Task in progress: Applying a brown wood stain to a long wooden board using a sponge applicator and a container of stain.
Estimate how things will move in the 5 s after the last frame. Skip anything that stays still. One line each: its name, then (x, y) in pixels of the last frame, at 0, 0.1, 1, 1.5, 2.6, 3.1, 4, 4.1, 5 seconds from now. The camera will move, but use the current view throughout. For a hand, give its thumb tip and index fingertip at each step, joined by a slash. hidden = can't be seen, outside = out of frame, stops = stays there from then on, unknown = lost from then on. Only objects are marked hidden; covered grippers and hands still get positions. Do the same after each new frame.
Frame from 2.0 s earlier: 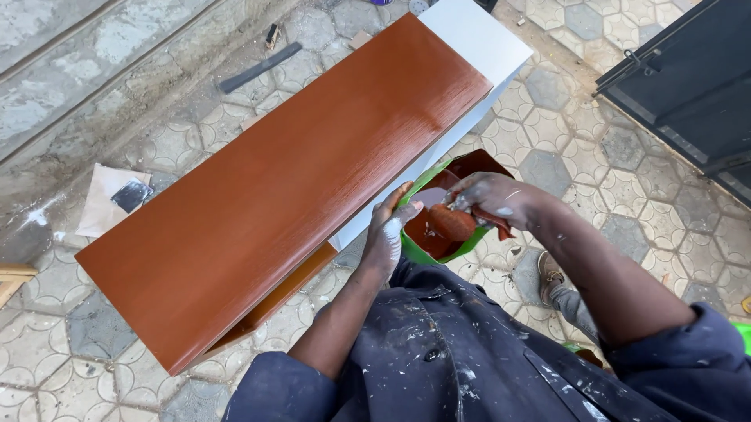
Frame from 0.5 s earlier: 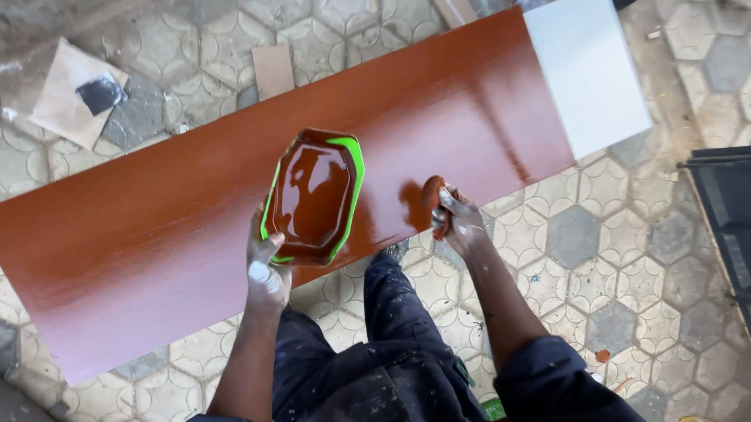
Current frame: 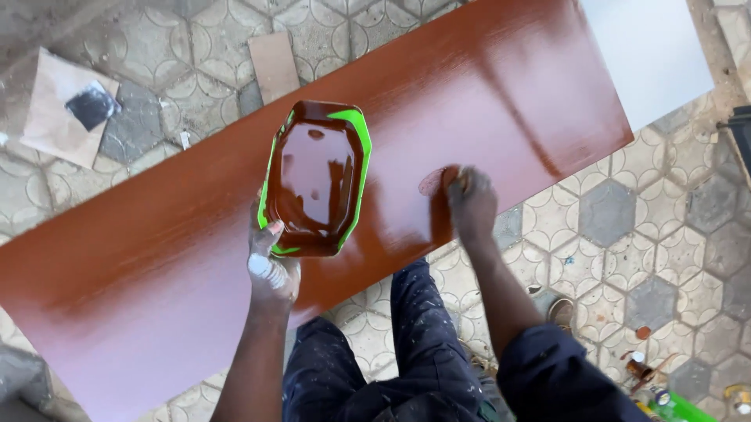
green plastic stain container: (316, 179) (319, 178) (382, 120) (364, 122) (384, 100) (413, 110) (424, 134) (395, 164) outside
stain-soaked sponge applicator: (451, 179) (378, 228) (502, 160) (338, 234) (312, 242) (492, 133) (535, 214) (518, 247) outside
left hand: (281, 228)/(259, 190) (284, 217)/(263, 182) (344, 145)/(346, 115) (320, 151)/(306, 117) (337, 109)/(336, 84) (372, 116)/(366, 89) (373, 142)/(367, 107) (336, 174)/(333, 139) outside/(293, 416)
right hand: (442, 184)/(448, 177) (372, 229)/(379, 223) (510, 165)/(510, 159) (328, 259)/(333, 246) (314, 252)/(316, 241) (498, 141)/(500, 137) (553, 212)/(554, 203) (533, 250)/(539, 239) outside/(356, 400)

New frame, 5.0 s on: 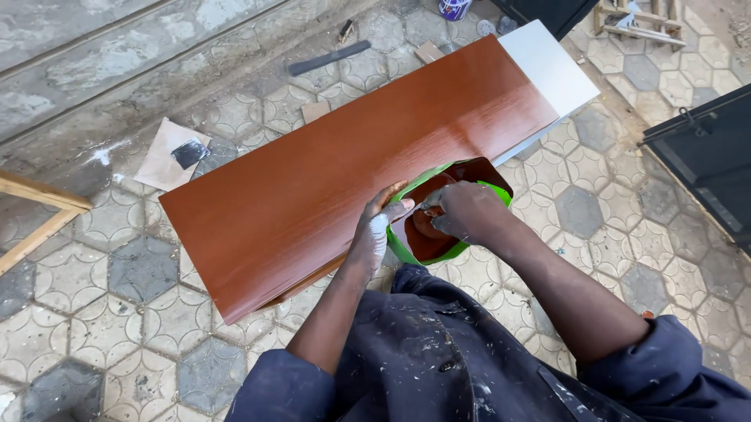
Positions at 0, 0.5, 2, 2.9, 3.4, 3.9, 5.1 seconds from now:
green plastic stain container: (444, 213) (451, 209) (401, 172) (377, 116) (399, 86) (376, 86) (381, 75)
stain-soaked sponge applicator: (432, 220) (454, 223) (490, 150) (400, 172) (547, 92) (361, 183) (359, 174)
left hand: (412, 203)/(408, 180) (430, 198)/(425, 178) (385, 191)/(369, 174) (358, 129)/(345, 120) (384, 91)/(381, 87) (358, 105)/(346, 101) (360, 92)/(355, 86)
right hand: (434, 221)/(432, 208) (461, 205)/(452, 201) (500, 152)/(497, 153) (401, 175)/(404, 172) (546, 91)/(547, 86) (365, 185)/(364, 183) (367, 176)/(366, 176)

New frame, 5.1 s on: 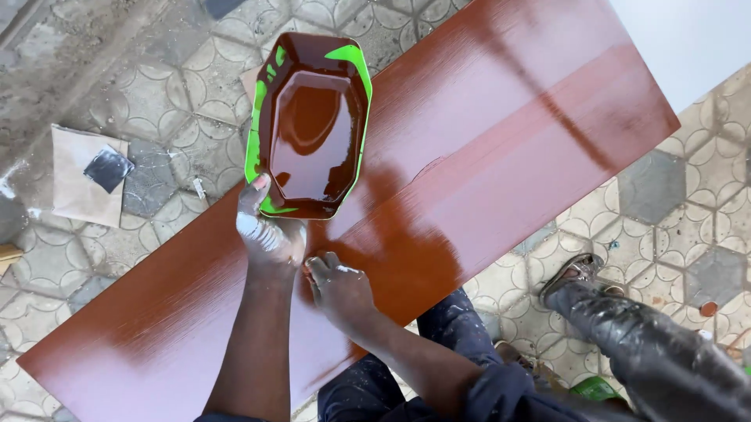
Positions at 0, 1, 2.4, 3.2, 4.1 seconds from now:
green plastic stain container: (310, 125) (322, 108) (523, 128) (583, 256) outside
stain-soaked sponge applicator: (310, 270) (410, 175) (628, 106) (668, 282) outside
left hand: (269, 182)/(262, 159) (271, 150)/(267, 125) (468, 141)/(459, 122) (534, 283)/(513, 225) outside
right hand: (321, 272)/(322, 269) (415, 174)/(417, 180) (647, 91)/(633, 98) (690, 293)/(690, 280) outside

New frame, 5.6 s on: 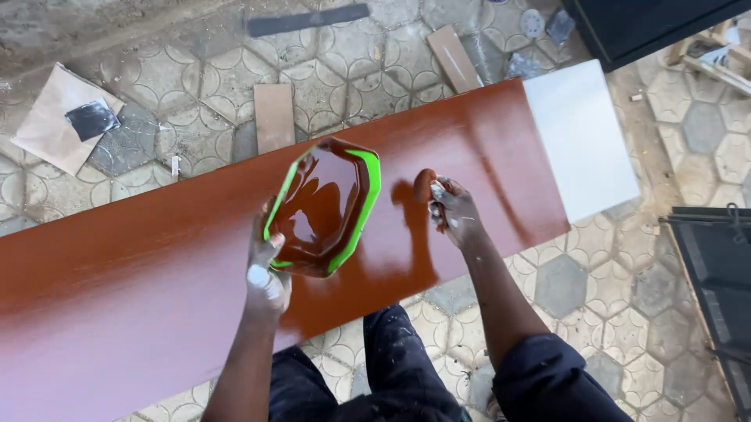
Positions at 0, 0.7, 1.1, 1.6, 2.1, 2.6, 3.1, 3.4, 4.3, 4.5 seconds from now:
green plastic stain container: (323, 207) (274, 152) (312, 123) (319, 98) (306, 99) (324, 95) (324, 91) (326, 98) (326, 85) (323, 82)
stain-soaked sponge applicator: (426, 186) (416, 166) (434, 169) (447, 164) (381, 179) (461, 155) (401, 165) (534, 134) (527, 112) (477, 117)
left hand: (293, 240)/(272, 193) (230, 177)/(218, 151) (277, 148)/(269, 119) (283, 129)/(280, 105) (271, 112)/(267, 98) (288, 118)/(288, 96) (286, 103)/(281, 84) (286, 107)/(288, 90) (286, 101)/(289, 85) (280, 97)/(287, 81)
right hand: (433, 186)/(433, 183) (405, 172)/(410, 174) (436, 175)/(437, 174) (448, 169)/(448, 167) (384, 184)/(386, 186) (469, 158)/(471, 156) (412, 167)/(415, 170) (531, 132)/(538, 125) (533, 116)/(530, 115) (477, 123)/(480, 126)

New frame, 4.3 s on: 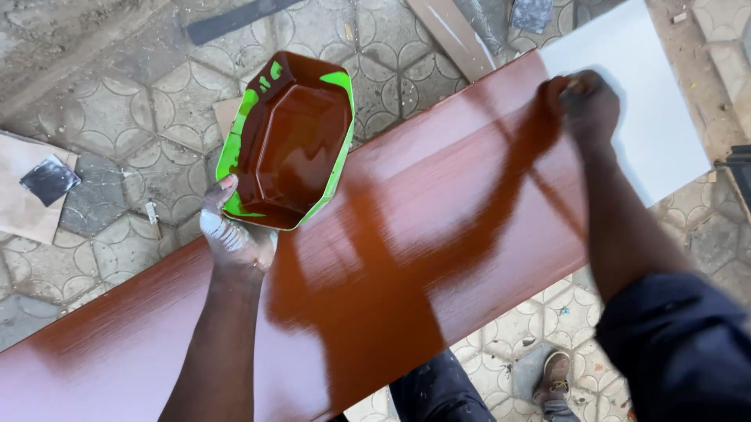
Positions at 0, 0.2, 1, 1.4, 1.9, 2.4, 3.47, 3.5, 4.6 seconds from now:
green plastic stain container: (286, 141) (280, 140) (312, 124) (283, 153) (225, 383) outside outside outside outside
stain-soaked sponge applicator: (556, 93) (492, 117) (543, 64) (505, 167) outside outside outside outside outside
left hand: (236, 181)/(238, 151) (226, 181)/(233, 148) (261, 165)/(263, 136) (219, 189)/(221, 160) outside/(139, 362) outside outside outside outside
right hand: (565, 97)/(560, 96) (494, 123)/(498, 129) (549, 57)/(552, 58) (344, 175)/(350, 173) outside/(423, 421) outside outside outside outside

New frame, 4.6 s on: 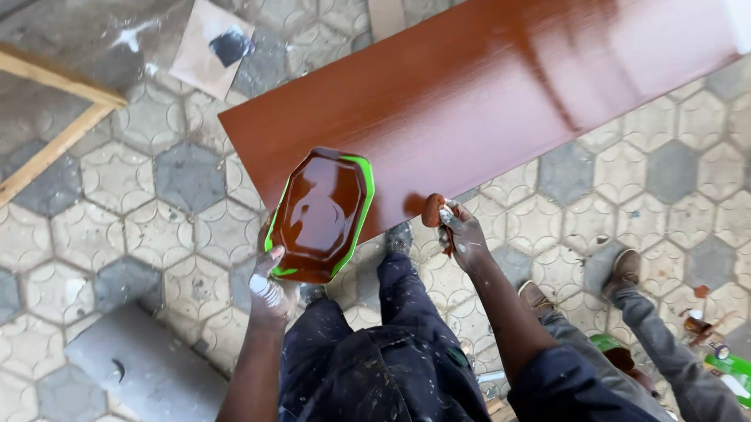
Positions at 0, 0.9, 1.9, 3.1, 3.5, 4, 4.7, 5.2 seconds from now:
green plastic stain container: (320, 216) (316, 171) (298, 151) (331, 141) (321, 154) (307, 149) (249, 271) (239, 354)
stain-soaked sponge applicator: (433, 211) (378, 217) (261, 270) (260, 257) (468, 159) (416, 198) (258, 317) (255, 328)
left hand: (282, 244)/(268, 215) (275, 206)/(276, 187) (248, 178)/(256, 158) (291, 144)/(296, 117) (283, 154)/(283, 130) (271, 158)/(278, 131) (200, 279)/(211, 230) (189, 356)/(212, 292)
right hand: (441, 215)/(442, 209) (379, 234)/(380, 236) (262, 278)/(263, 268) (263, 264)/(268, 259) (465, 162)/(474, 171) (322, 221)/(322, 226) (267, 330)/(278, 318) (252, 333)/(270, 313)

